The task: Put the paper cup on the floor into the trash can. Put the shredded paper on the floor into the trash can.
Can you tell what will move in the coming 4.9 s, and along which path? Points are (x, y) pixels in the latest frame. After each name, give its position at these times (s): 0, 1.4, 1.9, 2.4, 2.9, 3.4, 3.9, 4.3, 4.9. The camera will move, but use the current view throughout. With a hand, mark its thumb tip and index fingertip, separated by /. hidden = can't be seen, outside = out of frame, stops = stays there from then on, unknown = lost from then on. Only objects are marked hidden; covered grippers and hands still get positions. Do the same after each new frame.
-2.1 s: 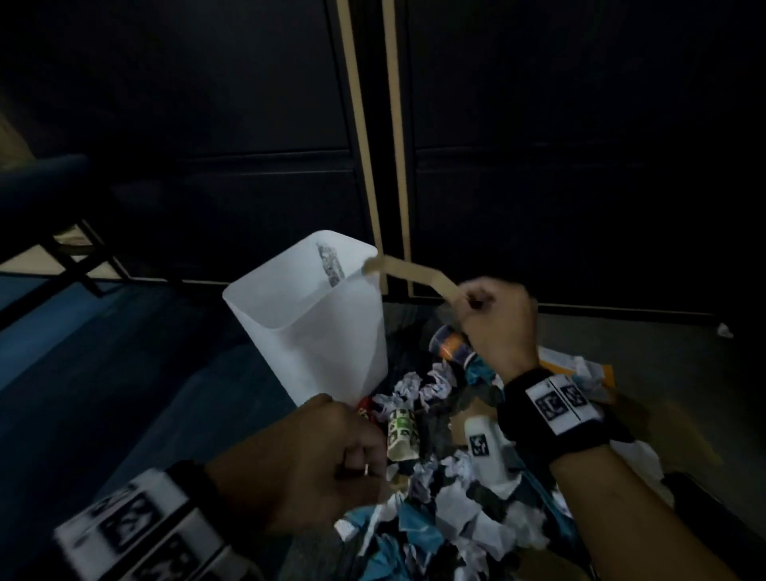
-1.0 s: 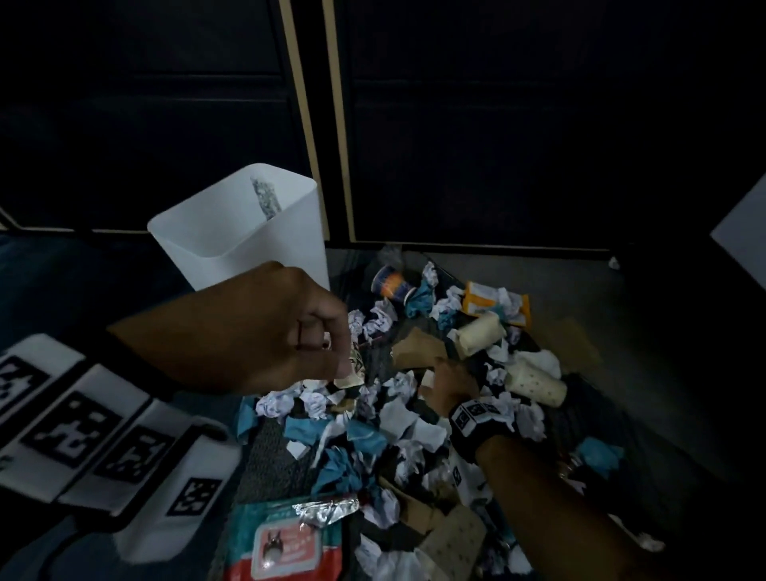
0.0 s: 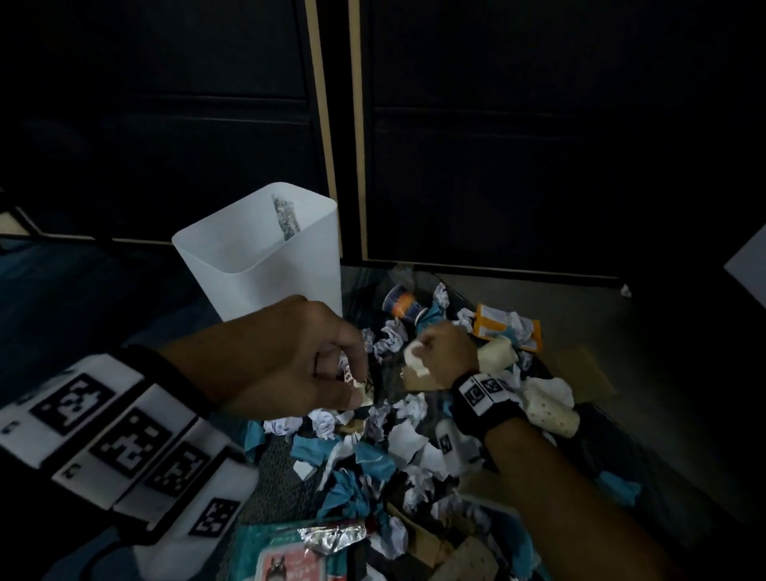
torn white paper piece: (406, 441) (406, 441) (404, 436) (394, 351) (277, 204) hidden hidden hidden hidden
blue paper scrap: (375, 460) (375, 460) (380, 464) (369, 387) (235, 207) hidden hidden hidden hidden
crumpled white paper: (377, 420) (377, 420) (377, 420) (377, 420) (377, 420) (377, 420) (377, 420) (378, 414) (363, 383)
crumpled white paper: (410, 407) (410, 407) (410, 407) (410, 407) (410, 407) (410, 407) (410, 407) (406, 415) (401, 349)
left hand: (374, 398)/(373, 377) (334, 426)/(338, 415) (362, 482)/(372, 482) (354, 408)/(370, 386) (273, 267)/(217, 205) (265, 290)/(249, 254) (350, 435)/(360, 433) (370, 458)/(380, 426) (353, 408)/(361, 379)
right hand: (413, 350)/(422, 358) (396, 443)/(395, 416) (408, 415)/(415, 417) (417, 351)/(418, 350) (315, 254)/(306, 224) (339, 268)/(333, 255) (405, 407)/(406, 412) (411, 419)/(405, 409) (408, 361)/(407, 345)

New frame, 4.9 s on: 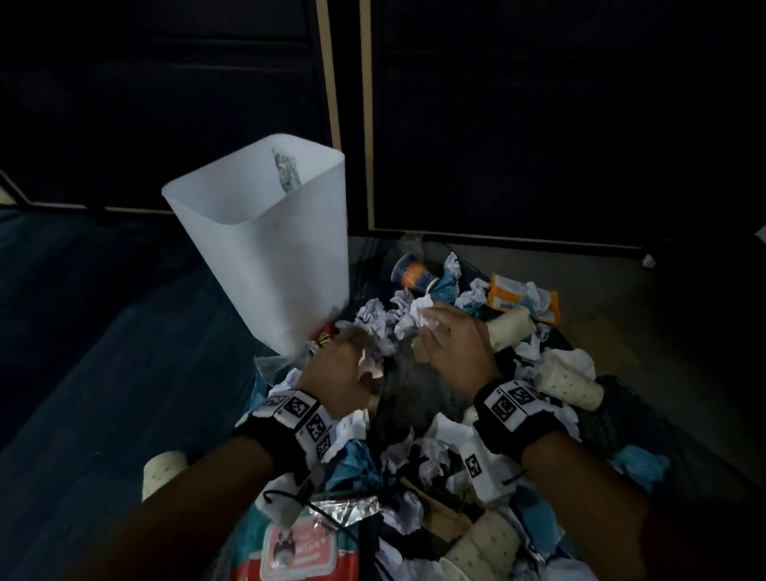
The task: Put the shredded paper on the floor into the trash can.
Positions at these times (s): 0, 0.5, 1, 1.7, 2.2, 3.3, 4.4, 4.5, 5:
crumpled white paper: (375, 351) (256, 158) hidden hidden hidden hidden hidden hidden hidden
crumpled white paper: (415, 315) (305, 158) hidden hidden hidden hidden hidden hidden hidden
green-printed paper cup: (365, 353) (365, 353) (365, 353) (359, 353) (370, 352) (339, 189) hidden hidden hidden
red snack wrapper: (326, 334) (326, 334) (326, 334) (326, 334) (324, 336) (267, 174) hidden hidden hidden
left hand: (364, 376)/(371, 347) (274, 241)/(252, 176) (271, 281)/(243, 226) (301, 307)/(297, 262) (320, 369)/(328, 358) (269, 246)/(240, 172) (271, 291)/(247, 235) (275, 291)/(247, 236) (284, 288)/(250, 238)
right hand: (423, 328)/(421, 311) (333, 224)/(340, 159) (287, 246)/(272, 182) (369, 359)/(364, 346) (384, 340)/(381, 340) (371, 184)/(370, 181) (338, 239)/(336, 243) (346, 287)/(344, 296) (333, 368)/(334, 346)

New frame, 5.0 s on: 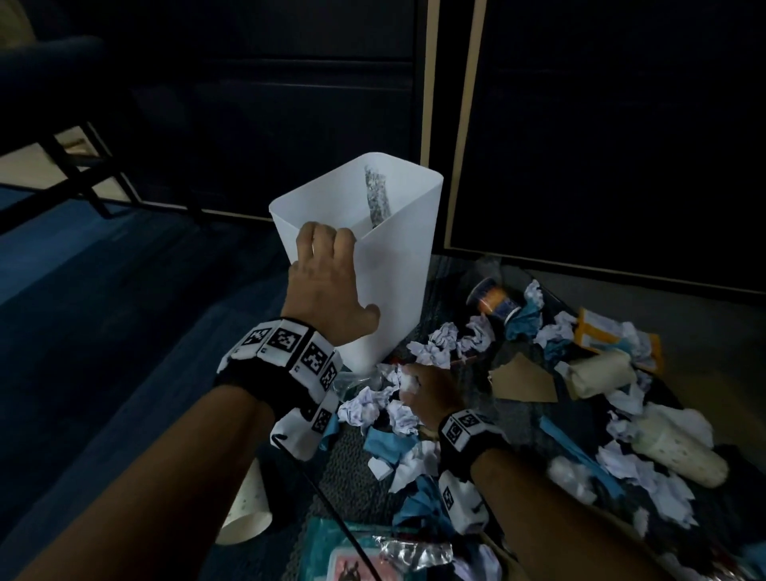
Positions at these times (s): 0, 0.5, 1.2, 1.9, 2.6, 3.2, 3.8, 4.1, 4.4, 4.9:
crumpled white paper: (405, 382) (431, 298) (379, 192) hidden hidden hidden hidden hidden hidden hidden
crumpled white paper: (390, 377) (390, 377) (390, 377) (390, 377) hidden hidden (422, 322) (374, 184) (358, 211) hidden
crumpled white paper ball: (444, 337) (444, 337) (444, 337) (444, 337) (443, 343) (457, 327) (456, 311) (461, 208) (408, 166) hidden
left hand: (379, 311)/(348, 257) (374, 316)/(351, 256) (373, 315)/(351, 261) (387, 369)/(394, 362) (419, 401)/(419, 379) (445, 414)/(451, 393) (443, 362)/(448, 329) (396, 260)/(379, 201) (398, 266)/(365, 222) (385, 274)/(359, 246)
right hand: (404, 391)/(405, 368) (429, 303)/(432, 290) (378, 194)/(373, 183) (450, 333)/(444, 330) (444, 349)/(440, 335) (458, 333)/(454, 318) (463, 318)/(458, 300) (461, 230)/(462, 204) (404, 185)/(401, 159) (433, 195)/(428, 192)

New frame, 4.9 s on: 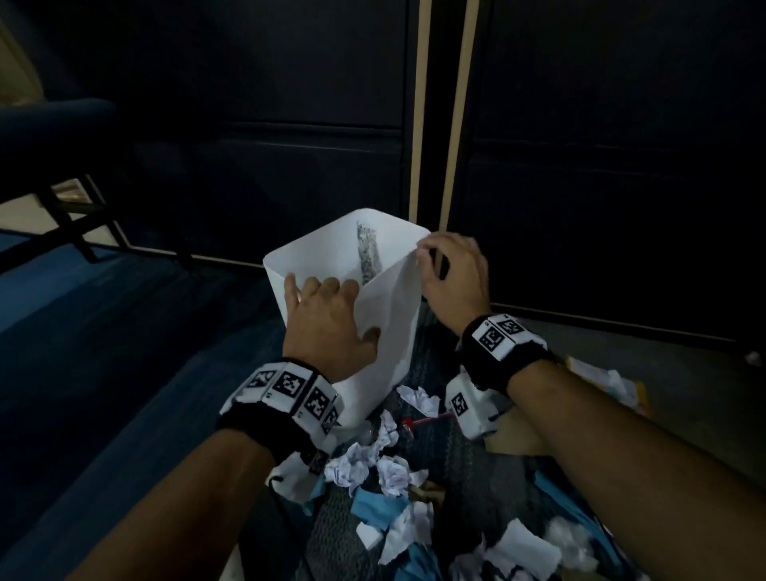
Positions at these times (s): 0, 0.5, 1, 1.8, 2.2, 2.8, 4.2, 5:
crumpled white paper scrap: (419, 400) (412, 397) (426, 355) (376, 258) hidden hidden hidden hidden
folded blue paper piece: (378, 508) (378, 508) (378, 508) (378, 508) (378, 508) (385, 512) (342, 233) hidden
long crumpled white paper: (408, 529) (408, 529) (408, 529) (408, 529) (408, 529) (406, 534) (374, 249) hidden
left hand: (378, 329)/(352, 300) (380, 332)/(348, 309) (378, 337)/(349, 310) (377, 338)/(353, 303) (377, 341)/(364, 284) (380, 530)/(393, 501) (342, 304)/(335, 252) (340, 336)/(352, 325)
right hand: (424, 253)/(418, 250) (421, 404)/(408, 387) (431, 357)/(427, 371) (365, 245)/(371, 263) (424, 333)/(421, 327) (403, 556)/(401, 541) (396, 264)/(382, 245) (417, 334)/(410, 331)

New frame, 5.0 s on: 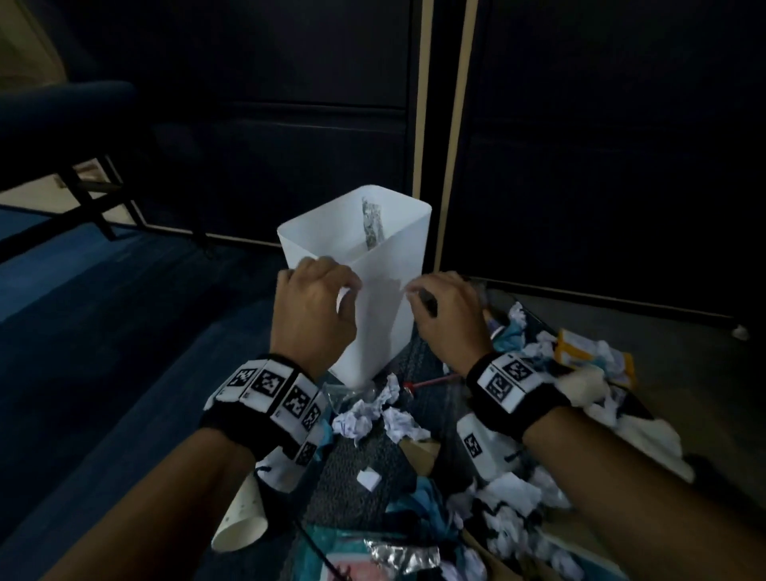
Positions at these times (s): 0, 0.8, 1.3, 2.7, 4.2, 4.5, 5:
small square white paper scrap: (369, 479) (371, 483) (374, 460) hidden hidden hidden hidden
small brown cardboard piece: (420, 454) (415, 453) (425, 437) hidden hidden hidden hidden
crumpled white paper ball: (354, 422) (354, 422) (354, 422) (354, 422) (374, 415) (360, 333) (343, 196)
crumpled white paper ball: (402, 425) (402, 425) (402, 425) (402, 425) (416, 400) (429, 328) (380, 203)
left hand: (347, 294)/(357, 284) (371, 489)/(375, 482) (367, 449)/(370, 449) (343, 240)/(349, 230) (363, 430)/(367, 437) (361, 354)/(370, 352) (352, 217)/(366, 208)
right hand: (416, 296)/(409, 293) (415, 450)/(418, 448) (435, 430)/(440, 444) (392, 220)/(390, 216) (432, 408)/(435, 418) (446, 342)/(445, 341) (400, 219)/(399, 221)

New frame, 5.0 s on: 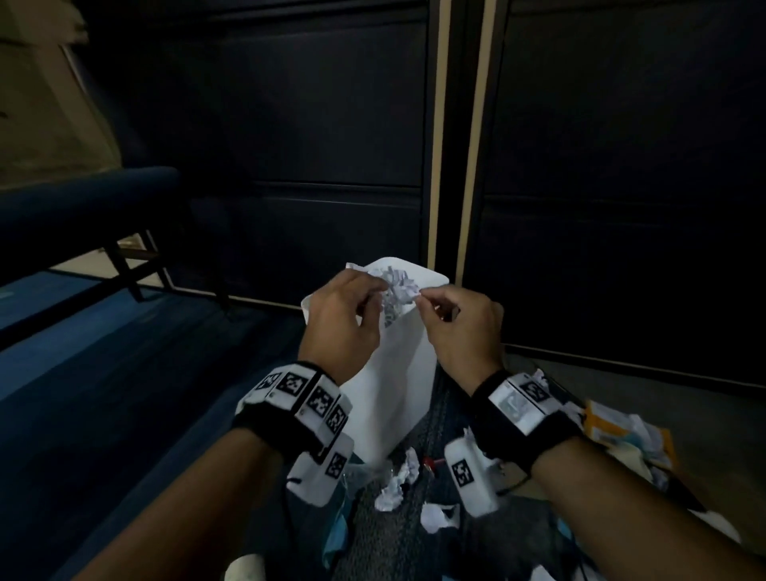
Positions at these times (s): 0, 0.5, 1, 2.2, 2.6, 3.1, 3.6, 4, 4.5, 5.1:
small crumpled white paper: (390, 494) (390, 494) (400, 494) (390, 421) (365, 301) hidden hidden hidden hidden hidden
curled white paper scrap: (439, 516) (439, 516) (439, 516) (445, 414) (426, 284) hidden hidden hidden hidden hidden
clear plastic wrapper: (363, 477) (363, 477) (363, 477) (363, 477) (363, 477) (363, 477) (363, 477) (387, 471) (394, 476) (394, 409)
small white paper wad: (409, 466) (409, 466) (409, 466) (409, 466) (409, 466) (409, 466) (409, 466) (408, 464) (413, 469) (425, 381)
left hand: (374, 297)/(387, 288) (364, 324)/(369, 322) (398, 502)/(406, 493) (394, 418)/(408, 403) (371, 305)/(379, 297) (364, 321)/(368, 324) (383, 425)/(387, 423) (392, 494)/(395, 467) (382, 489)/(393, 483) (381, 410)/(383, 401)
right hand: (419, 297)/(419, 299) (435, 322)/(436, 314) (438, 501)/(443, 483) (452, 419)/(462, 418) (433, 306)/(427, 300) (428, 328)/(423, 331) (415, 435)/(408, 429) (407, 466)/(405, 455) (409, 470)/(407, 452) (414, 388)/(417, 368)

